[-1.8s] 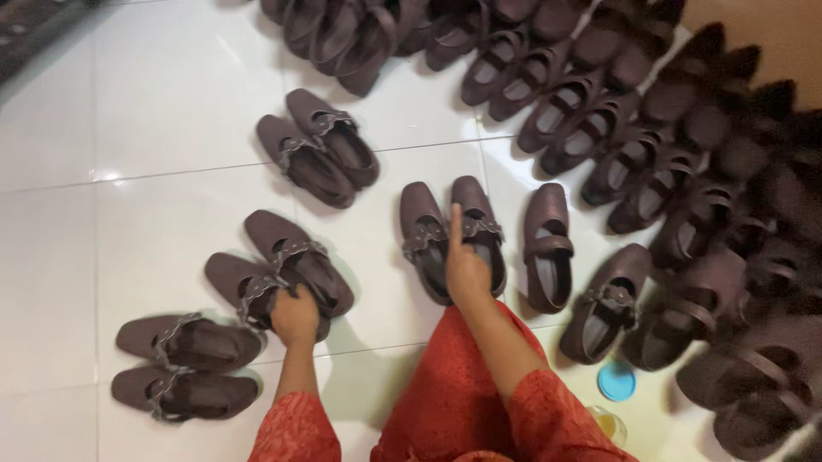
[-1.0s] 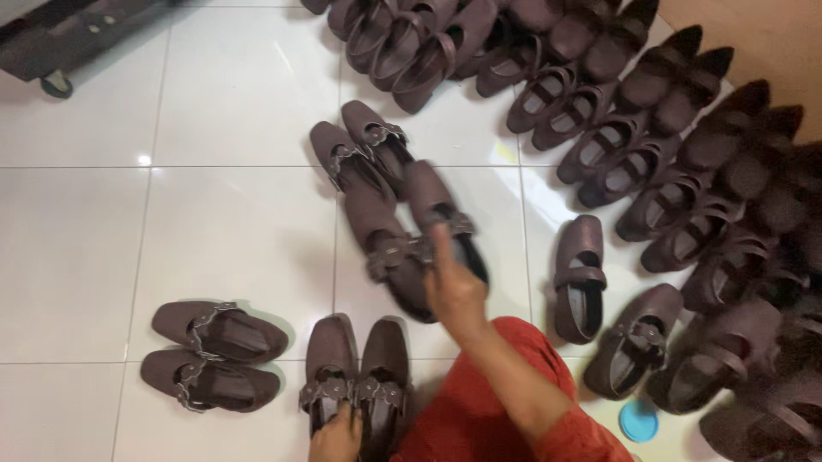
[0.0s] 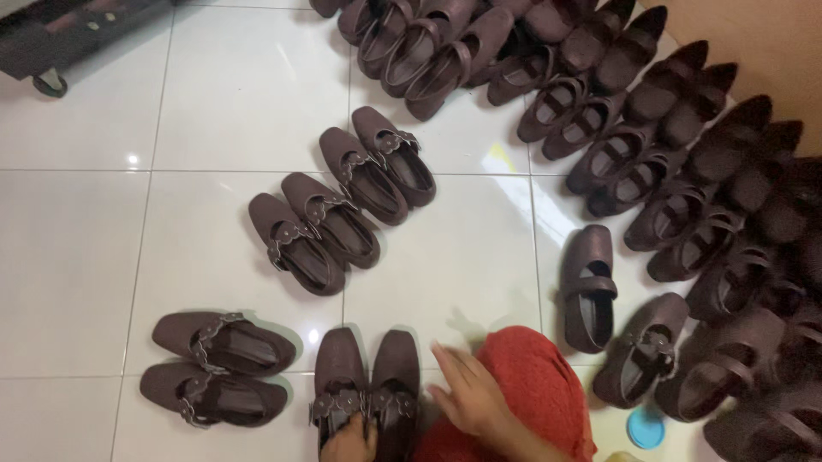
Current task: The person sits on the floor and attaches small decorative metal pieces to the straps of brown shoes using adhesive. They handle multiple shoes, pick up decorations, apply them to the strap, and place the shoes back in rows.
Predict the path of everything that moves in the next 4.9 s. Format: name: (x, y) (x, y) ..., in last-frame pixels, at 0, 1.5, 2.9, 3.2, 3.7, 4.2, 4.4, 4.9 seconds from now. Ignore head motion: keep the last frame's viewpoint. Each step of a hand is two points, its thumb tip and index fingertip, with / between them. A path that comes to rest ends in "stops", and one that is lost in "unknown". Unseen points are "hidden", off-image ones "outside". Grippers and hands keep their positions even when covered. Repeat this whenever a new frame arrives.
pair of brown shoes with flower straps: (367, 395) (414, 337) stops
pair of brown shoes with flower straps: (218, 367) (218, 367) (614, 385) (619, 392) (616, 386) (571, 359) (363, 266) (311, 283)
left hand: (382, 412)/(362, 404) (303, 344)/(270, 342) (611, 410)/(622, 392) (612, 408)/(621, 391) (605, 398)/(611, 383) (557, 371)/(561, 357) (374, 312)/(367, 296) (240, 317)/(217, 321)
right hand: (432, 385)/(438, 342) (460, 392)/(492, 350) outside outside outside/(712, 461) outside outside outside

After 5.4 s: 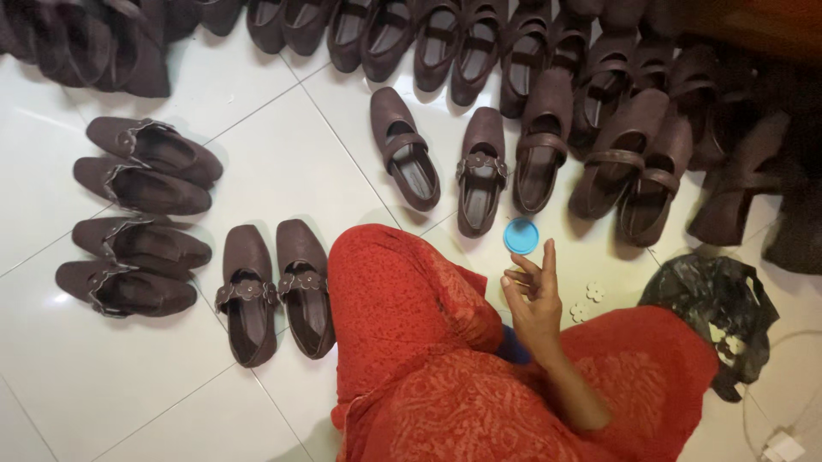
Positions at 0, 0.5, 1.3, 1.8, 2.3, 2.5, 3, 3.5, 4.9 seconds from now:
pair of brown shoes with flower straps: (277, 291) (277, 291) (277, 291) (286, 286) (266, 226) (264, 210) (274, 218) stops
pair of brown shoes with flower straps: (113, 352) (82, 394) (117, 369) (117, 369) (117, 369) (117, 369) hidden hidden hidden
left hand: (103, 382)/(95, 399) (121, 354)/(117, 370) (258, 295)/(239, 307) (306, 289)/(284, 296) (274, 223)/(249, 237) (276, 216)/(251, 224) (286, 242)/(249, 246) (445, 157)/(432, 129) (408, 131)/(385, 112)
right hand: (506, 279)/(554, 239) (516, 288)/(564, 250) (499, 292)/(539, 251) (502, 292)/(543, 252) (502, 288)/(546, 250) (505, 285)/(548, 247) (496, 267)/(542, 228) (500, 176)/(551, 136) (612, 174)/(675, 149)

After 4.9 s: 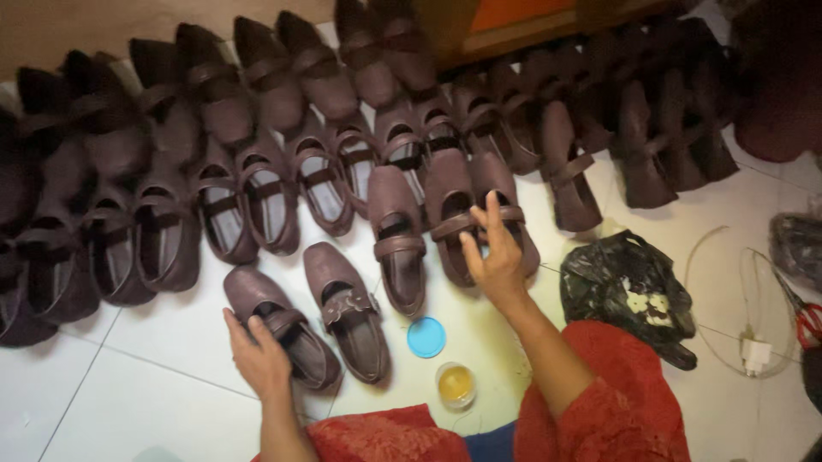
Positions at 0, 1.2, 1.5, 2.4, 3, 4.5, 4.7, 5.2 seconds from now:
brown shoe with plain strap: (568, 167) (390, 275) (375, 268) (574, 197) (554, 209) (641, 196) (635, 203) (565, 203)
left hand: (253, 311)/(221, 303) (368, 302)/(355, 275) (345, 296)/(334, 274) (404, 298)/(404, 284) (483, 259)/(425, 221) (497, 285)/(442, 241) (502, 267)/(445, 232) (425, 277)/(409, 272)
right hand: (463, 234)/(496, 191) (433, 297)/(438, 249) (418, 293)/(420, 252) (572, 243)/(628, 218) (562, 248)/(615, 217) (647, 273)/(737, 261) (645, 265)/(736, 257) (584, 265)/(665, 249)

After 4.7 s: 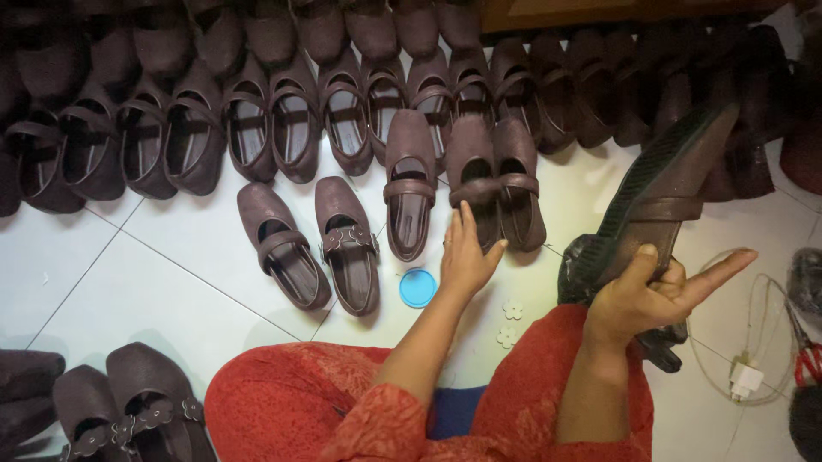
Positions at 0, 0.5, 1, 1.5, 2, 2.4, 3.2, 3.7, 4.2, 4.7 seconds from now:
brown shoe with plain strap: (655, 203) (584, 190) (533, 197) (528, 197) (541, 196) (539, 197) (406, 220) (355, 221) stops
brown shoe with plain strap: (284, 245) (284, 245) (284, 245) (284, 245) (284, 245) (284, 245) (286, 242) (264, 255) (275, 250) (276, 248)
brown shoe with plain strap: (410, 185) (409, 181) (403, 198) (402, 198) (412, 186) (413, 187) (401, 190) (392, 192) stops
left hand: (506, 237)/(457, 193) (429, 234)/(414, 225) (367, 238)/(406, 224) (370, 243)/(409, 224) (434, 239)/(420, 245) (438, 239)/(422, 234) (273, 257)/(288, 268) (246, 306)/(267, 259) (257, 300)/(280, 261) (258, 297)/(281, 258)
right hand: (648, 255)/(742, 260) (587, 245)/(672, 240) (569, 247)/(603, 209) (565, 248)/(602, 211) (575, 247)/(613, 213) (570, 245)/(620, 209) (454, 260)/(488, 193) (404, 252)/(417, 195) (400, 250)/(408, 204) (398, 250)/(407, 206)

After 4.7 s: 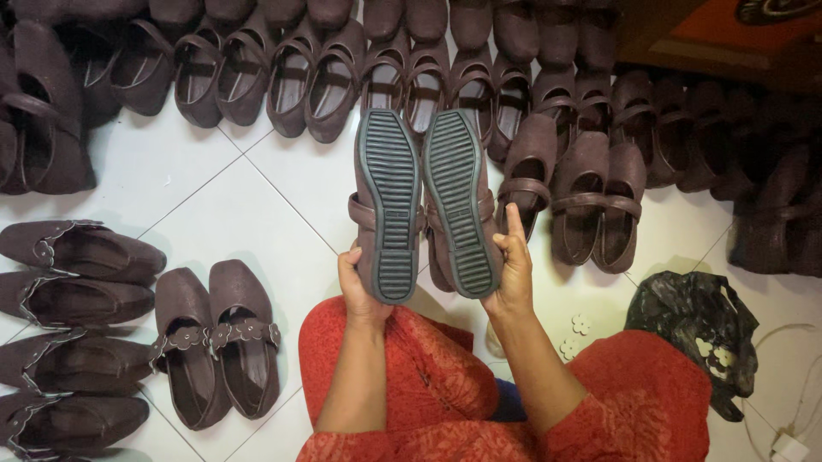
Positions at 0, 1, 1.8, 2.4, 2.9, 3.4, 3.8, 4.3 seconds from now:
brown shoe with plain strap: (460, 205) (715, 238) (665, 237) stops
brown shoe with plain strap: (387, 207) (371, 194) (375, 204) stops
brown shoe with plain strap: (470, 19) (470, 19) (470, 19) (470, 19) outside (531, 32) (429, 156) (402, 154)
brown shoe with plain strap: (426, 18) (426, 18) (426, 18) (426, 18) outside (472, 14) (355, 111) (355, 111)
left hand: (356, 248)/(381, 218) (382, 220)/(372, 225) (464, 209)/(465, 197) (447, 203)/(448, 189) (446, 202)/(446, 189) (460, 206)/(425, 165) (452, 208)/(395, 155) (423, 181)/(415, 169)
right hand: (498, 238)/(508, 201) (715, 265)/(812, 246) (541, 126)/(580, 52) (458, 36)/outside (451, 21)/outside (454, 62)/outside (423, 155)/(438, 97) (443, 142)/(445, 69)

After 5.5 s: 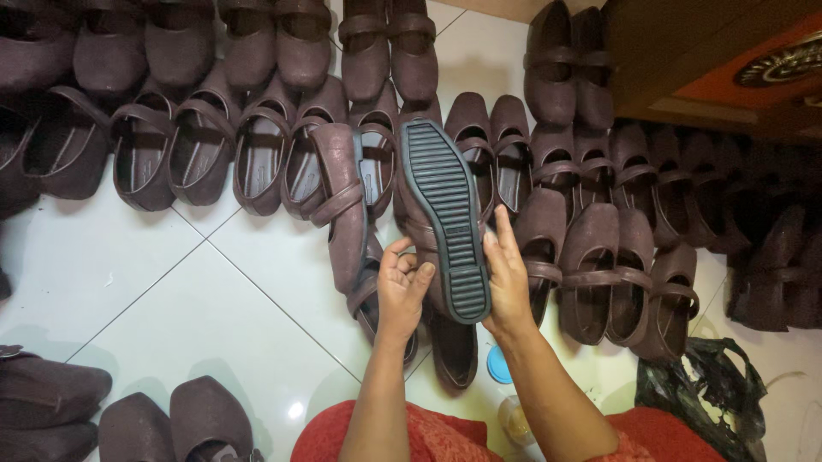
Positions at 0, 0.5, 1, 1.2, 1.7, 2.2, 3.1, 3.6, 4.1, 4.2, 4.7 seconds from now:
single brown shoe with flower strap: (455, 346) (455, 346) (455, 346) (454, 309) (533, 294) (484, 250) (495, 237) (281, 289) (275, 277) stops
brown shoe with plain strap: (444, 221) (426, 186) (372, 228) (382, 226) (375, 236) (392, 260) (325, 249) (224, 312) (248, 304) (251, 304) (237, 304)
brown shoe with plain strap: (340, 205) (340, 205) (340, 205) (340, 205) (340, 205) (340, 205) (340, 205) (340, 205) (340, 205) (340, 205) (364, 201)
left hand: (434, 259)/(413, 229) (410, 267)/(408, 219) (378, 271)/(376, 234) (389, 275)/(378, 234) (365, 288)/(370, 239) (337, 281)/(415, 252) (321, 296)/(308, 259) (219, 330)/(187, 328) (242, 314)/(194, 320) (248, 316)/(198, 319) (243, 313)/(182, 313)
right hand: (490, 238)/(500, 209) (439, 273)/(502, 225) (484, 323)/(543, 280) (460, 340)/(509, 296) (575, 319)/(651, 285) (482, 245)/(434, 266) (497, 271)/(525, 215) (345, 293)/(359, 231) (328, 282)/(331, 222) (348, 267)/(364, 208) (380, 230)/(432, 174)

